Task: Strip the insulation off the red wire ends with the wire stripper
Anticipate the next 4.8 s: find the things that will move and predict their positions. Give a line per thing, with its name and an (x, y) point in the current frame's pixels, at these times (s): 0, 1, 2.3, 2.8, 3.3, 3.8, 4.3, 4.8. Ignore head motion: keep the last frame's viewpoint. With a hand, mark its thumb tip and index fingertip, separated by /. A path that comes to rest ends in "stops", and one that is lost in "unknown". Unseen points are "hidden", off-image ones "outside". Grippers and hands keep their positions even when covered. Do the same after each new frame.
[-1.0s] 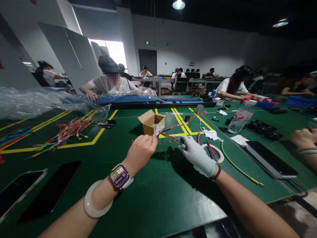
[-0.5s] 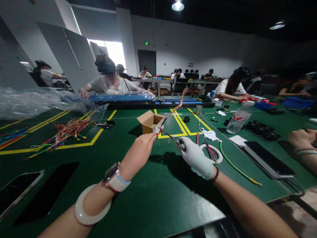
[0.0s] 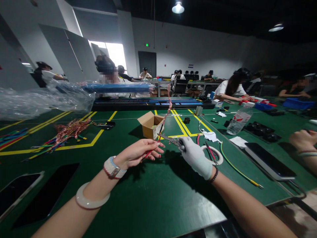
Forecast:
metal wire stripper: (177, 142) (172, 148) (176, 144) stops
red wire with exposed copper end: (161, 130) (160, 138) (167, 135) (167, 133) (168, 133) (168, 133) stops
right hand: (183, 147)/(179, 141) (172, 158)/(176, 162) (174, 154)/(177, 156) stops

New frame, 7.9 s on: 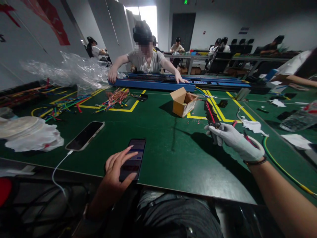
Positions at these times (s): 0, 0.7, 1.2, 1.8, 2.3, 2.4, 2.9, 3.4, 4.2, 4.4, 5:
metal wire stripper: (215, 120) (213, 123) (212, 120) (219, 121) (216, 120) (218, 120) (219, 122) (219, 123) (223, 123) (225, 119) (217, 124)
red wire with exposed copper end: (208, 107) (204, 111) (201, 108) (209, 104) (207, 106) (208, 107) (204, 107) (204, 109) (205, 114) (207, 112) (204, 107)
dark blue smartphone: (133, 159) (117, 140) (109, 132) stops
left hand: (134, 169)/(132, 148) (121, 146)/(102, 130) (145, 131)/(140, 122) (212, 110)/(210, 112) (204, 116)/(203, 119) (202, 118)/(202, 121) (203, 119)/(202, 123) (202, 120)/(204, 125) (198, 120)/(196, 126) (199, 118)/(197, 124) (199, 116)/(199, 120)
right hand: (208, 127)/(210, 135) (209, 129)/(211, 134) (210, 127)/(210, 131) (218, 122)/(216, 122) (219, 124)/(217, 116) (221, 125)/(219, 117) (219, 127)/(218, 120) (219, 127)/(219, 120) (233, 127)/(233, 110) (229, 125)/(231, 114) (216, 128)/(216, 124)

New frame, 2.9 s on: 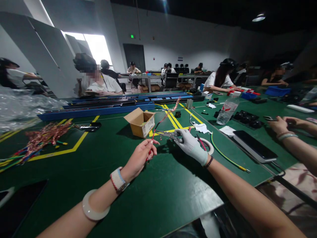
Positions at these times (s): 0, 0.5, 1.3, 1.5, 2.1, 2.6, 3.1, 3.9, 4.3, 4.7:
metal wire stripper: (175, 136) (175, 136) (178, 136) (179, 132) (173, 139) (173, 140) (172, 141) (173, 142) (171, 146) (170, 156)
red wire with exposed copper end: (156, 128) (156, 130) (159, 133) (160, 132) (154, 129) (154, 129) (153, 130) (155, 131) (153, 132) (151, 139)
left hand: (156, 141)/(158, 143) (156, 142)/(160, 145) (154, 142)/(155, 148) (153, 141)/(155, 146) (152, 139)/(154, 142) (152, 139)/(153, 143) (152, 139)/(153, 143) (154, 141)/(154, 146) (150, 141)/(154, 146) (144, 144)/(153, 139)
right hand: (177, 140)/(175, 133) (177, 140)/(175, 133) (187, 137)/(181, 123) (183, 136)/(181, 126) (173, 143)/(173, 138) (171, 145)/(172, 143) (170, 146)/(171, 144) (172, 146)/(176, 147) (169, 158)/(172, 159) (173, 171)/(173, 178)

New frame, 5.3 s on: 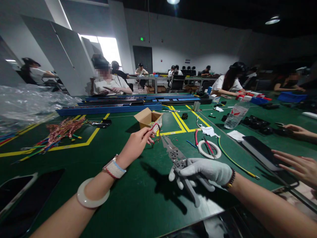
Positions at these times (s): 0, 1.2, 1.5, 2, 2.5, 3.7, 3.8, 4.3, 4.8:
metal wire stripper: (177, 158) (177, 133) (177, 134) (176, 135) (176, 136) (176, 139) (176, 139) (177, 140) (172, 143)
red wire with exposed copper end: (155, 126) (165, 138) (164, 138) (163, 139) (163, 140) (160, 144) (160, 144) (162, 150) (164, 155)
left hand: (153, 132)/(155, 135) (158, 143)/(162, 143) (158, 143)/(162, 143) (159, 144)/(162, 145) (157, 144)/(161, 144) (160, 148)/(164, 147) (161, 149)/(164, 148) (167, 152)/(171, 156) (169, 157)/(170, 159)
right hand: (180, 173)/(172, 179) (188, 136)/(180, 118) (188, 137)/(180, 118) (189, 138)/(179, 119) (183, 139)/(177, 124) (187, 136)/(183, 132) (187, 136)/(183, 132) (184, 135)/(179, 129) (181, 141)/(171, 133)

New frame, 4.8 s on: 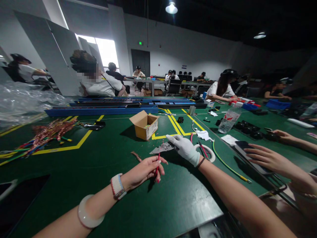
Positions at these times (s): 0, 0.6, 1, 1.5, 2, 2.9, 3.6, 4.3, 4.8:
left hand: (164, 161)/(165, 163) (163, 160)/(164, 162) (162, 158)/(163, 160) (162, 158)/(162, 160) (162, 158)/(163, 160) (163, 159)/(164, 164) (165, 162)/(166, 169) stops
right hand: (176, 145)/(166, 136) (177, 146)/(167, 137) (176, 148)/(168, 133) (174, 145)/(169, 136) (174, 146)/(170, 140) (178, 145)/(169, 137) (178, 142)/(173, 139) (180, 143)/(169, 134) (177, 142)/(174, 139)

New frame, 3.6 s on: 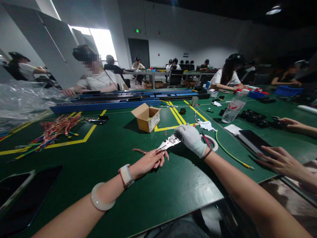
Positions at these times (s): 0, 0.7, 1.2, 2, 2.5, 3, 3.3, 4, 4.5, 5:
right hand: (180, 133)/(175, 131) (182, 134)/(171, 126) (179, 133)/(176, 130) (183, 133)/(172, 125) (179, 132)/(177, 130) (179, 132)/(176, 128) (180, 133)/(174, 128) (181, 134)/(174, 128) (180, 133)/(178, 130) (182, 133)/(179, 131)

